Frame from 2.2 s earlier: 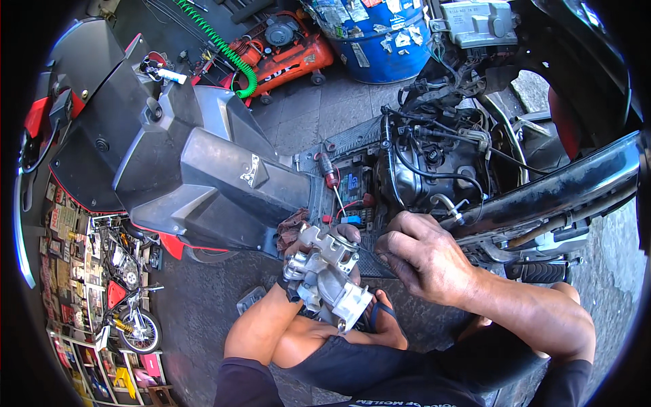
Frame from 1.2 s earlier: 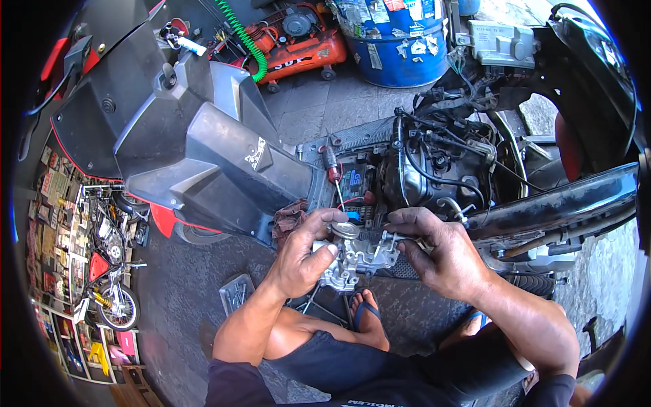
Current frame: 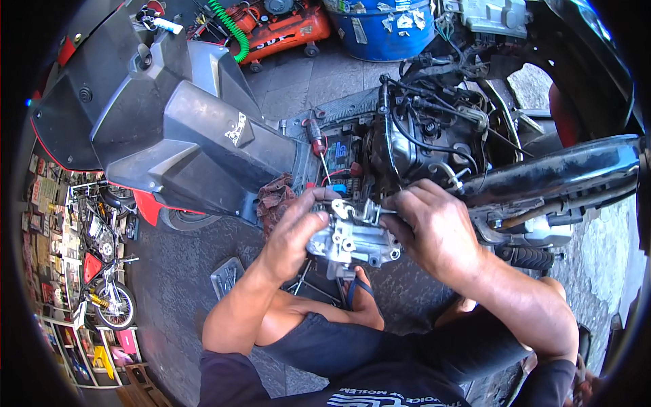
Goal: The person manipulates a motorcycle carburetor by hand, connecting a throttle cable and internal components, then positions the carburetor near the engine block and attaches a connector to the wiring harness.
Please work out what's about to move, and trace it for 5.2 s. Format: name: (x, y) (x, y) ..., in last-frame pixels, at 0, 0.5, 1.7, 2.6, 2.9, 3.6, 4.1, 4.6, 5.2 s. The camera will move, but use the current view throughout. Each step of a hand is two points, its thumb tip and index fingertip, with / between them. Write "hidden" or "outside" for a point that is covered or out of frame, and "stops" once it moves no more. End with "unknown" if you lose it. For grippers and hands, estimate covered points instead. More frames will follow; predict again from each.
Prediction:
silver carburetor (throttle body): (351, 239) (353, 249) (351, 248) (359, 239) (358, 235) (348, 221) (345, 220) (359, 229) (363, 234)
throttle cable with curved metal ends: (447, 175) (447, 175) (447, 175) (447, 175) (436, 158) (385, 195) (378, 213) (382, 229) (379, 232)
left hand: (324, 215)/(338, 198) (344, 245)/(343, 204) (345, 247)/(342, 204) (368, 258)/(347, 203) (368, 253)/(349, 201) (332, 205)/(346, 183) (345, 229)/(341, 183) (359, 250)/(350, 192) (362, 254)/(351, 203)
right hand: (393, 219)/(400, 210) (406, 230)/(388, 206) (408, 229)/(388, 205) (497, 185)/(489, 170) (456, 173)/(461, 160) (450, 198)/(424, 182) (393, 197)/(386, 186) (381, 207)/(377, 196) (372, 208)/(363, 198)

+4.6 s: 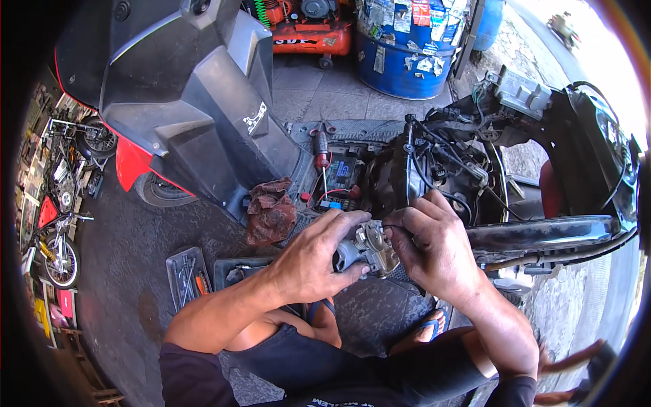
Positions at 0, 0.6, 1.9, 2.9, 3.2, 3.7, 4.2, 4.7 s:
silver carburetor (throttle body): (366, 250) (367, 256) (392, 256) (359, 237) (356, 239) (345, 238) (362, 250) (353, 244)
throttle cable with curved metal ends: (390, 254) (389, 257) (396, 259) (401, 226) (394, 222) (388, 217) (404, 242) (397, 233)
left hand: (361, 270)/(365, 214) (362, 274)/(365, 225) (377, 277)/(371, 227) (358, 222)/(362, 206) (350, 209)/(364, 208) (335, 197)/(357, 207) (348, 217)/(357, 214) (339, 212)/(353, 207)
right hand: (395, 234)/(395, 224) (389, 234)/(384, 223) (405, 234)/(397, 223) (426, 239)/(402, 212) (421, 233)/(396, 205) (409, 223)/(389, 197) (401, 257)/(408, 235) (387, 241)/(395, 220)

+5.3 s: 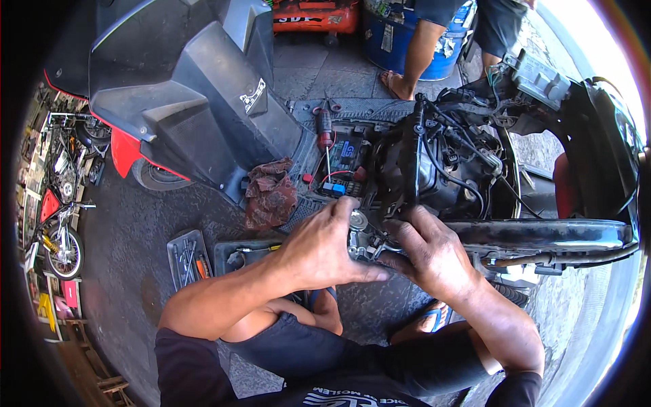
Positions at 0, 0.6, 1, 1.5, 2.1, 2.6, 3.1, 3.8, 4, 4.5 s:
silver carburetor (throttle body): (363, 238) (372, 230) (367, 234) (379, 237) (381, 243) (368, 246) (355, 247) stops
throttle cable with curved metal ends: (391, 247) (399, 226) (386, 234) (392, 238) (401, 242) (416, 230) hidden hidden hidden hidden
light grey tray of tools: (189, 260) (189, 260) (189, 260) (189, 260) (189, 260) (189, 260) (192, 272) (197, 271) stops
dark tray with T-wrench and yellow screwdriver: (252, 263) (252, 263) (252, 263) (252, 263) (252, 263) (252, 263) (252, 263) (252, 263) (252, 263) (259, 284)
left hand: (379, 272)/(351, 201) (384, 244)/(359, 199) (377, 248)/(367, 202) (375, 253)/(370, 190) (379, 252)/(370, 190) (368, 259)/(354, 192) (220, 296)/(221, 297) (225, 274)/(223, 283) (224, 279)/(224, 286) (296, 326)/(288, 318)
right hand: (391, 259)/(394, 228) (411, 244)/(406, 218) (402, 254)/(397, 237) (407, 268)/(391, 234) (420, 262)/(401, 243) (434, 232)/(417, 220) (475, 210)/(472, 195) (467, 196)/(468, 173) (466, 195)/(467, 170) (459, 195)/(461, 164)

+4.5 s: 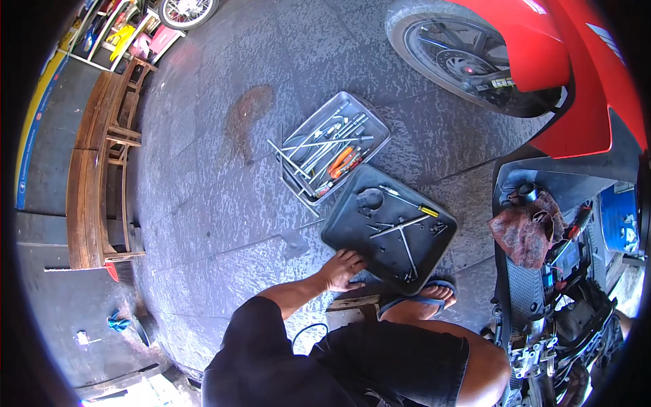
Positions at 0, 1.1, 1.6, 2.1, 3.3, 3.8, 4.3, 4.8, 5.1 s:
silver carburetor (throttle body): (537, 358) (537, 358) (537, 358) (537, 358) (537, 358) (537, 358) (524, 333) (538, 332) (531, 331)
throttle cable with curved metal ends: hidden hidden hidden hidden (545, 363) (545, 358) (545, 358) (536, 367) (531, 365)
steel open-end wrench: hidden hidden hidden hidden hidden (412, 225) hidden (548, 404) (554, 386)
light grey tray of tools: (334, 147) (334, 184) (339, 193) stops
dark tray with T-wrench and yellow screwdriver: (389, 228) (429, 222) stops
left hand: (362, 280)/(364, 267) (333, 231)/(329, 226) (310, 228)/(298, 203) (298, 222)/(301, 219) (284, 221)/(286, 215) (394, 222)/(397, 220) (526, 340)/(553, 306) (528, 339)/(555, 334) (520, 340)/(548, 339)

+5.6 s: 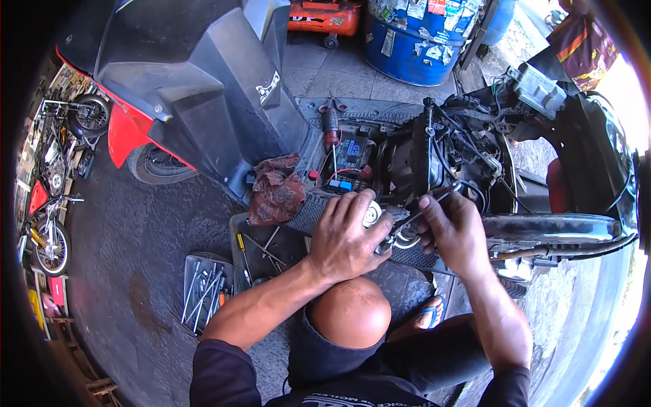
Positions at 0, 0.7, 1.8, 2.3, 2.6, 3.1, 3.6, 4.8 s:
silver carburetor (throttle body): (378, 226) (383, 225) (383, 224) (384, 223) (382, 223) (382, 226) (384, 222) (390, 218)
steel open-end wrench: (425, 207) (436, 200) (431, 203) (435, 199) (427, 203) (432, 201) (452, 212) (432, 230)
left hand: (381, 248)/(388, 217) (383, 249)/(388, 218) (383, 245)/(389, 215) (382, 245)/(389, 216) (383, 243)/(389, 214) (382, 248)/(388, 220) (386, 243)/(392, 205) (394, 236)/(389, 198)
right hand: (423, 198)/(422, 211) (438, 191)/(426, 199) (422, 202)/(418, 210) (435, 190)/(423, 202) (426, 192)/(416, 208) (424, 195)/(418, 210) (441, 214)/(431, 218) (418, 238)/(417, 231)

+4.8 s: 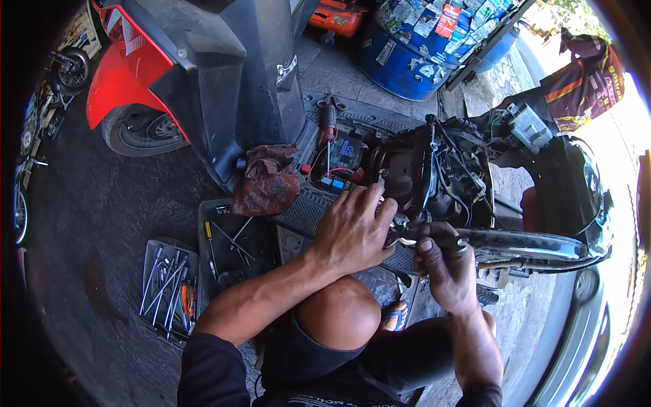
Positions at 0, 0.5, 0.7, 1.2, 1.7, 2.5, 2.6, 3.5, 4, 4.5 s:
silver carburetor (throttle body): (391, 222) (391, 221) (392, 221) (394, 220) (411, 232) (385, 214) (385, 214) (462, 185) (447, 174) (460, 167)
throttle cable with curved metal ends: (407, 242) (411, 242) (411, 240) (410, 240) (411, 231) (413, 215) (413, 215) (461, 204) (454, 193) (457, 199)
steel open-end wrench: (432, 237) (438, 241) (441, 230) (441, 230) (486, 210) hidden hidden hidden hidden hidden
left hand: (387, 240)/(391, 203) (386, 240)/(390, 202) (387, 239)/(391, 203) (390, 241)/(390, 208) (422, 250)/(413, 198) (199, 268)/(189, 261) (255, 246)/(240, 223) (451, 182)/(470, 146) (456, 161)/(465, 140) (448, 178)/(475, 150)
right hand: (419, 244)/(416, 237) (423, 245)/(422, 238) (431, 227)/(422, 229) (428, 228)/(420, 231) (476, 208)/(471, 207) (465, 287)/(463, 266) (451, 301)/(447, 279) (500, 256)/(504, 248) (486, 199)/(487, 185) (472, 191)/(473, 171)

